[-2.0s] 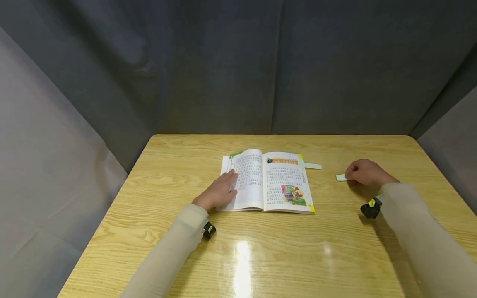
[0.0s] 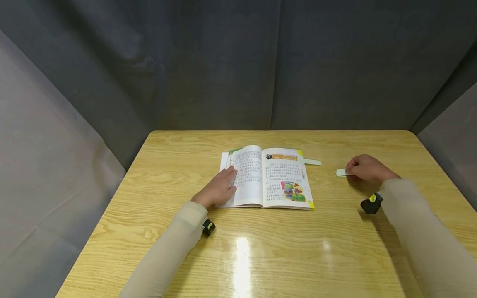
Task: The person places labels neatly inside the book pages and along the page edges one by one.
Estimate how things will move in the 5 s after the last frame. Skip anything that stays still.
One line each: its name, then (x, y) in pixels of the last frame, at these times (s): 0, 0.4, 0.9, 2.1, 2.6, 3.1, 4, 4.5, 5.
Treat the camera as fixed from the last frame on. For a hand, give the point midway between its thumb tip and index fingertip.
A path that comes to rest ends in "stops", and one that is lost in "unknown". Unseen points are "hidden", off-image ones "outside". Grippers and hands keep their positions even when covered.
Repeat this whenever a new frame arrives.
pale green sticky label: (344, 172) (342, 171) (332, 172) (310, 175) (310, 175) (310, 176) (307, 176) (307, 176) hidden
right hand: (350, 172) (345, 169) (335, 169) (316, 172) (313, 173) (311, 173) (311, 175) (314, 173) (308, 179)

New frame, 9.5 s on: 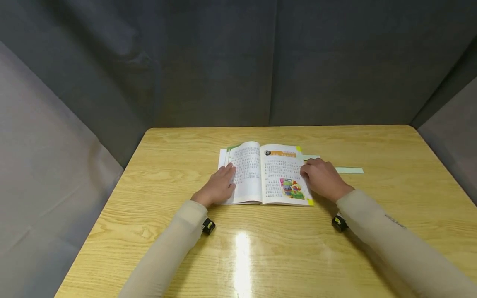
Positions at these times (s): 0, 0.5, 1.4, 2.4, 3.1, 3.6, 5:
right hand: (308, 174) (311, 176) (339, 165) (353, 168) stops

